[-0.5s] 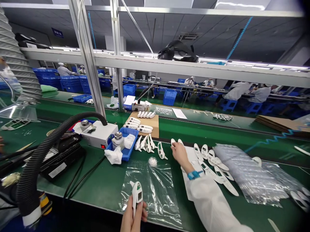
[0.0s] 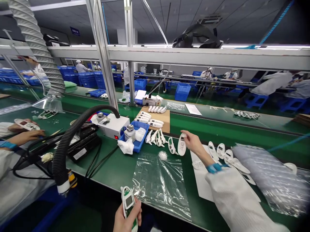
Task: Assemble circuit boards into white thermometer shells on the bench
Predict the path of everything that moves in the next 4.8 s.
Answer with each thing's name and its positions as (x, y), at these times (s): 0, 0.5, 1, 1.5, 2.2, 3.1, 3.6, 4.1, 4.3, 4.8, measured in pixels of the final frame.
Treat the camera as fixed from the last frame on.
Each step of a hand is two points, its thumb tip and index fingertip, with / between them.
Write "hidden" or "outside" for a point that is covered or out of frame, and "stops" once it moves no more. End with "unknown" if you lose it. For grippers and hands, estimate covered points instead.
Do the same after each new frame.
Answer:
white thermometer body with green circuit board: (128, 204) (118, 223) (115, 225) (123, 226) (115, 227) (66, 219) (62, 223) (61, 220) (61, 223) (74, 231)
white thermometer front cover with buttons: (182, 145) (133, 221) (130, 219) (137, 222) (131, 222) (81, 209) (74, 213) (72, 211) (73, 213) (103, 223)
left hand: (142, 199)/(140, 203) (128, 220)/(128, 223) (126, 219)/(127, 220) (134, 221)/(133, 223) (127, 222)/(127, 225) (45, 213)/(66, 213) (43, 217)/(67, 213) (41, 213)/(67, 207) (42, 213)/(65, 210) (61, 218)/(79, 216)
right hand: (184, 140)/(180, 134) (146, 188)/(144, 192) (145, 192)/(146, 202) (140, 199)/(143, 210) (126, 214)/(132, 210) (73, 198)/(73, 215) (69, 200)/(70, 214) (67, 198)/(67, 211) (66, 200)/(66, 214) (98, 212)/(92, 230)

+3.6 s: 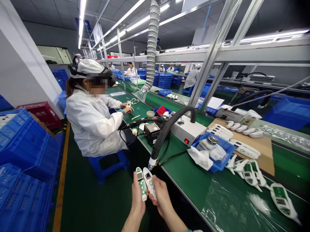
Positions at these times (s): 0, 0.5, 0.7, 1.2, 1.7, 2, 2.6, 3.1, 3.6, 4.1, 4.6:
white thermometer body with green circuit board: (141, 184) (141, 181) (142, 183) (149, 197) (164, 217) (167, 219) (188, 219) outside outside outside outside
white thermometer front cover with buttons: (150, 184) (149, 181) (150, 183) (181, 218) outside outside (195, 229) outside outside outside outside
left hand: (137, 171)/(147, 180) (137, 168)/(147, 175) (138, 168)/(147, 176) (147, 182)/(154, 189) (161, 197)/(168, 200) (164, 199)/(172, 203) (197, 221)/(189, 207) unknown
right hand: (153, 172)/(148, 182) (152, 170)/(147, 178) (153, 172)/(147, 180) (184, 206)/(173, 216) (204, 226)/(186, 224) (204, 227)/(187, 224) outside/(188, 214) outside outside unknown

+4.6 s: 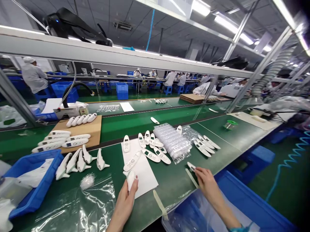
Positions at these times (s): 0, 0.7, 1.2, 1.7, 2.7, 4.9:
white thermometer body with green circuit board: (130, 180) (131, 181) (130, 181) (113, 224) outside hidden
white thermometer front cover with buttons: (134, 180) (134, 180) (133, 180) (117, 221) outside hidden
white thermometer front cover with buttons: (192, 168) (200, 156) stops
white thermometer front cover with buttons: (155, 121) (155, 121) (155, 121) (155, 121) (155, 121) (114, 132)
left hand: (135, 179)/(136, 174) (137, 180)/(137, 175) (136, 179)/(137, 177) (109, 200)/(124, 211) (100, 213)/(120, 225) (56, 202)/(67, 193)
right hand: (195, 173)/(191, 171) (157, 175)/(155, 178) (157, 170)/(159, 173) (119, 206)/(121, 216) (114, 207)/(114, 218) (117, 130)/(119, 131)

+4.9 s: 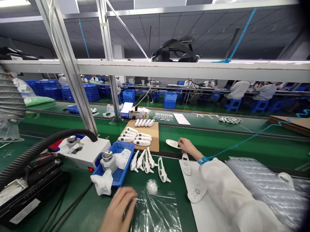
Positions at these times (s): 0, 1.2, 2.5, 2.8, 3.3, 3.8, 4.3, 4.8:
white thermometer body with green circuit board: (162, 171) outside outside outside outside outside outside outside
white thermometer front cover with buttons: (186, 164) (186, 164) (186, 164) (186, 164) (187, 169) outside outside outside
white thermometer front cover with buttons: (173, 144) outside stops
left hand: (141, 196)/(147, 192) outside outside outside outside unknown
right hand: (177, 143)/(178, 144) outside (155, 184)/(158, 189) (170, 164)/(172, 166) (185, 154)/(183, 155) outside outside outside

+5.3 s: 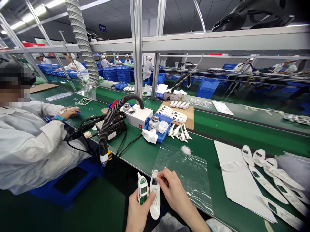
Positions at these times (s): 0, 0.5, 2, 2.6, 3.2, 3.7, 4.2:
white thermometer body with green circuit board: (143, 191) (135, 192) (106, 178) (117, 197) (139, 186) (176, 196) hidden
white thermometer front cover with buttons: (155, 195) (146, 194) (112, 182) (126, 194) (143, 189) (191, 196) hidden
left hand: (157, 191)/(154, 191) (149, 191)/(147, 191) (100, 168)/(111, 172) (113, 185)/(121, 181) (144, 182)/(141, 174) (174, 194)/(171, 185) unknown
right hand: (159, 178)/(159, 182) (148, 185)/(151, 184) (123, 169)/(119, 182) (136, 184)/(127, 192) (143, 193)/(139, 182) (184, 191)/(175, 181) (244, 189)/(232, 181)

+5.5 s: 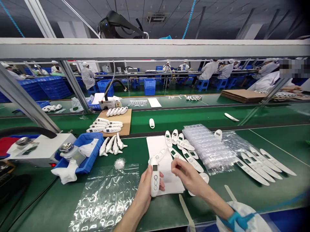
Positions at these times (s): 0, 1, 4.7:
white thermometer body with green circuit board: (153, 179) (142, 199) (102, 112)
white thermometer front cover with buttons: (155, 178) (145, 198) (102, 111)
left hand: (151, 164)/(161, 173) (137, 179)/(152, 192) unknown
right hand: (172, 167)/(175, 173) (148, 180)/(150, 186) (104, 113)/(103, 113)

